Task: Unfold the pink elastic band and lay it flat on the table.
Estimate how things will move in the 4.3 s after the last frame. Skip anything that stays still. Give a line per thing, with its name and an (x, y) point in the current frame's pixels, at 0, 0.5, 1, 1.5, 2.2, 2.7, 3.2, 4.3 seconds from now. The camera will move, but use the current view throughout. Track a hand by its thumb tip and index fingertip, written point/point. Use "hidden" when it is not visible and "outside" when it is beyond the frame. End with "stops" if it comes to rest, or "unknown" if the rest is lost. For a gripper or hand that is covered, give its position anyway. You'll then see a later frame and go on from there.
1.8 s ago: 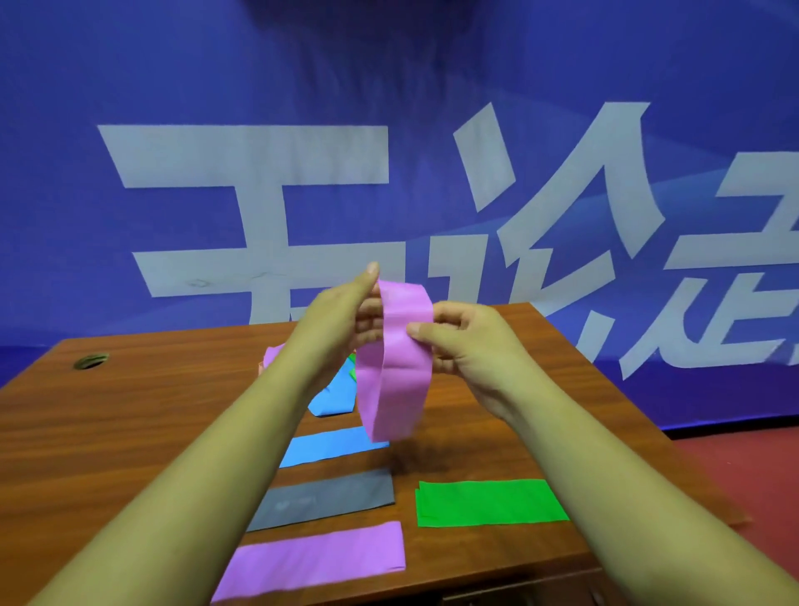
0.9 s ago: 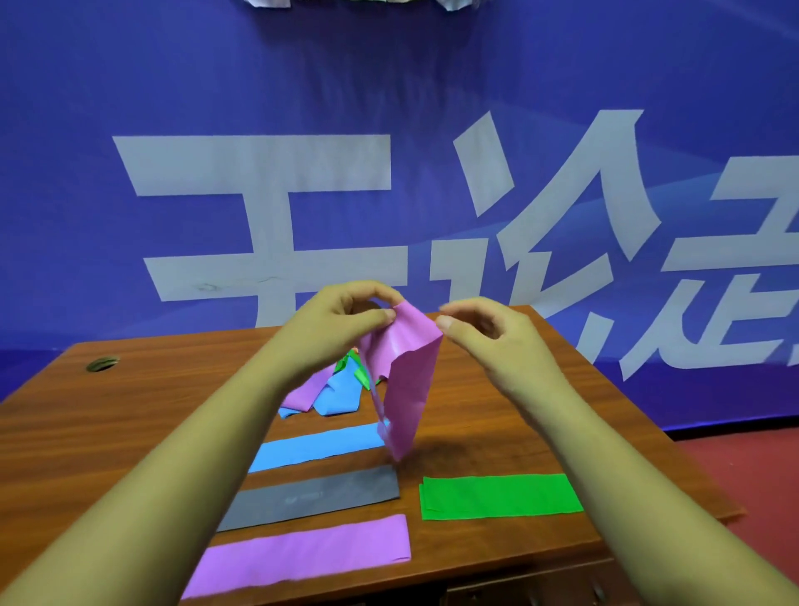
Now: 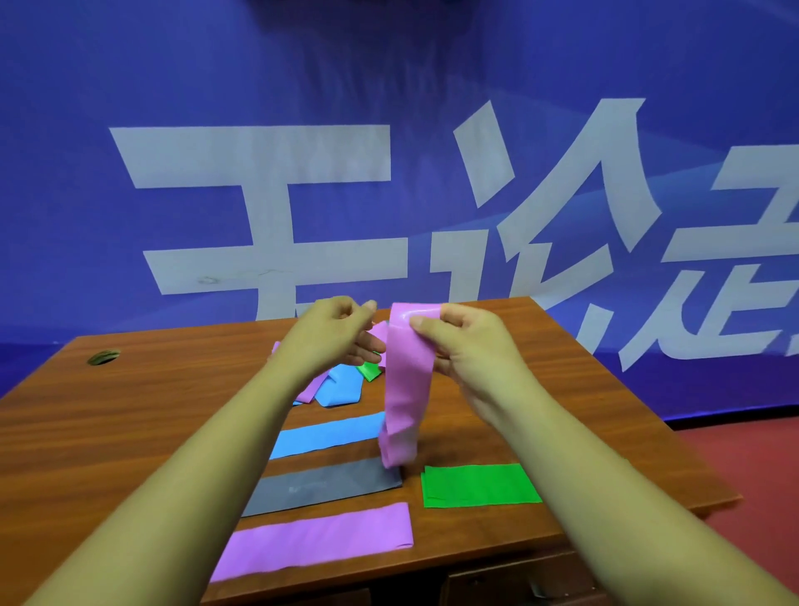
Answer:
pink elastic band: (407, 381) (432, 388) (436, 394) (451, 377) (520, 382) (522, 436) (512, 437) (484, 428)
left hand: (375, 300)/(374, 329) (418, 333)/(419, 311) (415, 318)/(422, 303) (455, 336)/(449, 322) (452, 410)/(451, 414) (438, 427)/(436, 412) (438, 430)/(434, 423) (340, 381)/(339, 373)
right hand: (410, 320)/(408, 331) (431, 330)/(437, 339) (441, 314)/(435, 308) (454, 279)/(452, 288) (587, 321)/(583, 328) (599, 424)/(604, 425) (590, 426)/(587, 425) (352, 398)/(349, 389)

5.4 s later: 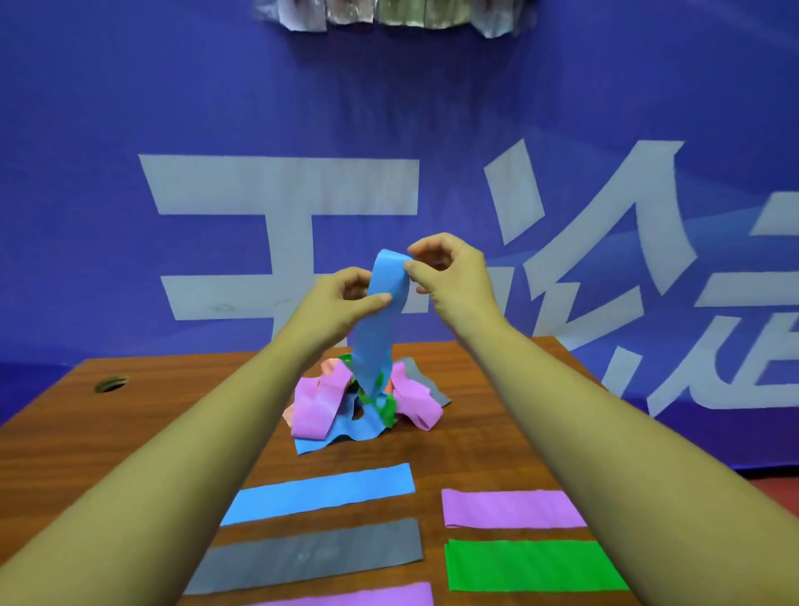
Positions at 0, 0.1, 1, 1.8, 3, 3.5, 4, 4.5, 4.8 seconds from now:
blue elastic band: (377, 322) (392, 331) (420, 388) (392, 470) (331, 448) (318, 480) (309, 497) (300, 496) (306, 493)
left hand: (385, 300)/(385, 290) (387, 312)/(388, 312) (417, 304)/(425, 307) (378, 364)/(376, 353) (325, 492)/(332, 497) (226, 515)/(227, 511) (214, 503)/(208, 507) (201, 512)/(209, 501) (223, 487)/(231, 482)
right hand: (410, 269)/(409, 257) (416, 268)/(415, 257) (443, 329)/(426, 350) (412, 370)/(408, 373) (389, 336)/(380, 344) (432, 426)/(429, 430) (410, 461)/(408, 468) (402, 467)/(403, 471) (392, 457)/(392, 451)

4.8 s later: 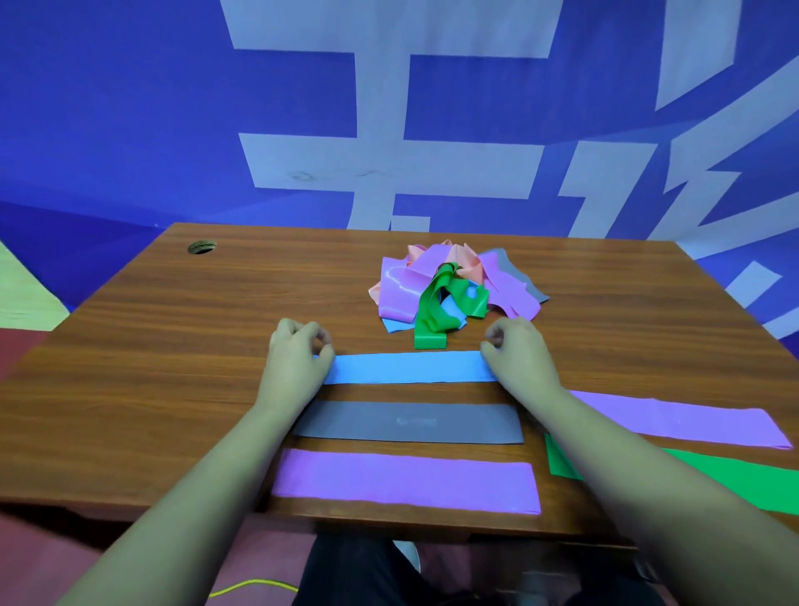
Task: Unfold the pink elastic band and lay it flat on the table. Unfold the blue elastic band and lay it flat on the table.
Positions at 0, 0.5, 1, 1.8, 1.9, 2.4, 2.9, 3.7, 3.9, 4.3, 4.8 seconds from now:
green elastic band: (433, 309) (436, 300) (464, 241) (605, 361) (605, 361) (682, 311) (662, 362) (715, 487) (711, 481) (686, 481) (675, 476)
left hand: (322, 352)/(330, 348) (418, 339)/(419, 328) (429, 280)/(436, 274) (541, 184)/(554, 184) (558, 175)/(568, 175) (591, 207)/(566, 182) (622, 305)/(629, 289) (562, 437)/(563, 443) (552, 429)/(556, 431) (556, 439)/(563, 431) (570, 434)/(573, 433)
right hand: (490, 346)/(488, 341) (454, 315)/(454, 315) (479, 197)/(476, 202) (585, 232)/(588, 240) (618, 161)/(599, 185) (630, 134)/(610, 168) (674, 152)/(674, 164) outside outside outside outside

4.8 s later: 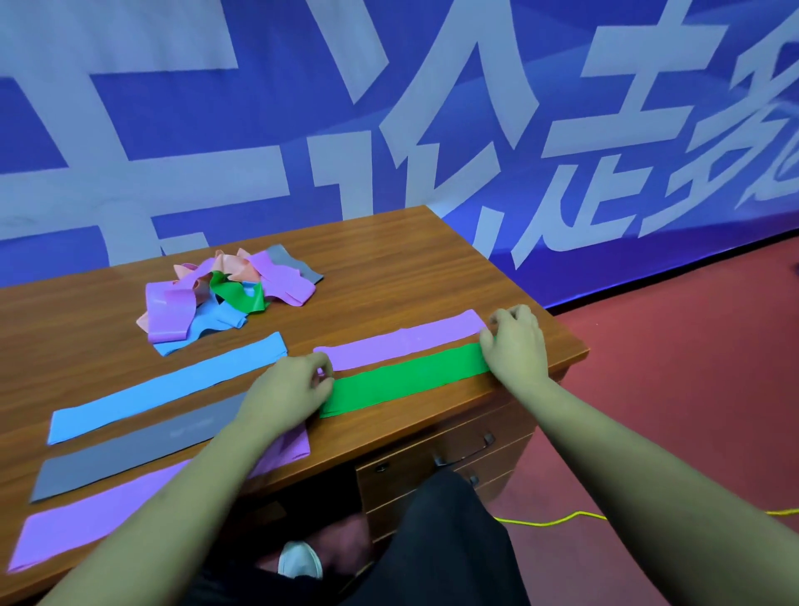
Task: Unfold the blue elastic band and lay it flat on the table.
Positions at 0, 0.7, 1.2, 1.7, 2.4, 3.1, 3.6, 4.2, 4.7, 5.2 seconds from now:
pink elastic band: (283, 279) (283, 279) (279, 270) (286, 215) (242, 259) (216, 279) (228, 317) (220, 304) (257, 298) (225, 282)
left hand: (326, 380)/(329, 378) (259, 299)/(256, 287) (262, 311)/(251, 290) (255, 204)/(241, 185) (235, 199)/(252, 199) (196, 214)/(194, 219) (187, 228)/(199, 216) (168, 202)/(179, 198) (228, 254)/(230, 238) (234, 248)/(244, 269)
right hand: (487, 332)/(493, 324) (323, 287)/(326, 286) (304, 276)/(306, 275) (277, 158)/(271, 152) (246, 180)/(237, 166) (209, 193)/(196, 153) (219, 220)/(210, 217) (230, 301)/(231, 310) (245, 206)/(241, 222) (255, 215)/(252, 214)

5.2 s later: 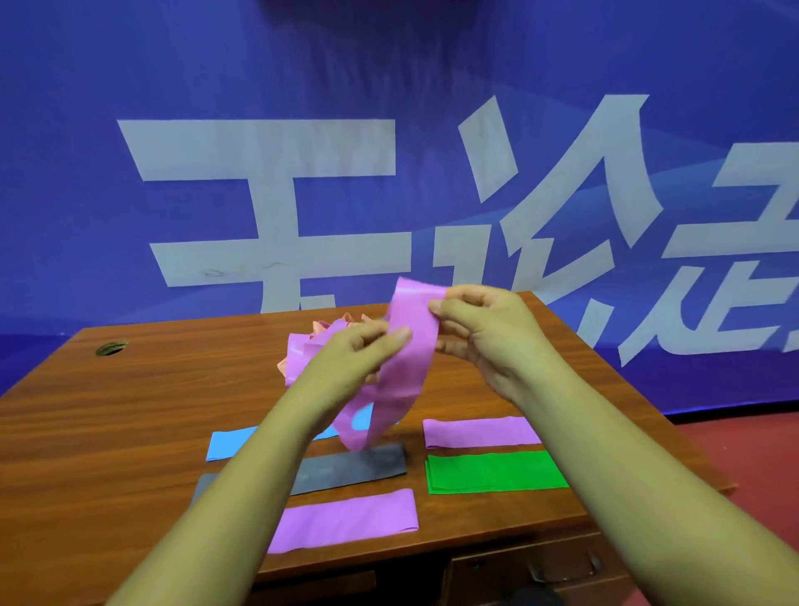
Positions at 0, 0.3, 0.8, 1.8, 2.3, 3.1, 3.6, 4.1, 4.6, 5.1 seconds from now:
pink elastic band: (402, 360) (424, 358) (422, 379) (445, 366) (485, 375) (518, 427) (512, 425) (483, 413) stops
green elastic band: (369, 361) (369, 361) (369, 361) (369, 361) (369, 361) (369, 361) (369, 361) (369, 361) (364, 355) (353, 284)
left hand: (414, 334)/(411, 349) (406, 379)/(412, 345) (406, 317)/(407, 303) (436, 394)/(441, 391) (410, 407)/(412, 409) (427, 418)/(422, 405) (433, 421)/(428, 411) (338, 382)/(335, 374) (333, 389)/(329, 376) (337, 336)/(329, 324)
right hand: (430, 308)/(428, 307) (451, 296)/(447, 294) (441, 303)/(444, 312) (467, 264)/(463, 271) (566, 317)/(560, 325) (582, 410)/(593, 413) (584, 418)/(592, 415) (443, 370)/(448, 356) (383, 369)/(376, 362) (377, 265)/(366, 263)

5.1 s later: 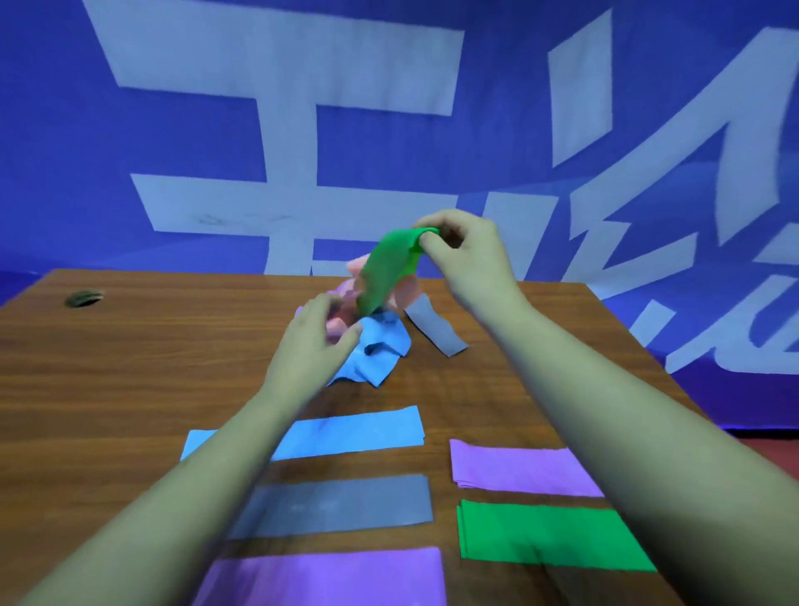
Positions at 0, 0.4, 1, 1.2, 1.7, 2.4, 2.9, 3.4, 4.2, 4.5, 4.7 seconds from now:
green elastic band: (390, 265) (430, 310) (474, 347) (468, 352) (491, 404) (480, 396) (507, 410) (512, 407) (575, 499) (599, 531) (602, 541)
left hand: (359, 329)/(349, 310) (418, 320)/(428, 315) (464, 302)/(480, 298) (455, 301)/(465, 283) (438, 306)/(444, 379) (503, 325)/(515, 308) (504, 381)/(518, 356) (491, 469)/(500, 438) (454, 494)/(450, 481) (468, 498)/(471, 500) (476, 504)/(476, 485)
right hand: (427, 241)/(411, 236) (499, 185)/(477, 170) (509, 313)/(493, 320) (504, 362)/(478, 372) (539, 248)/(537, 239) (554, 262)/(544, 266) (529, 266)/(521, 268) (591, 229)/(591, 241) (713, 457)/(728, 470) (739, 510)/(757, 528) (730, 518)/(750, 539)

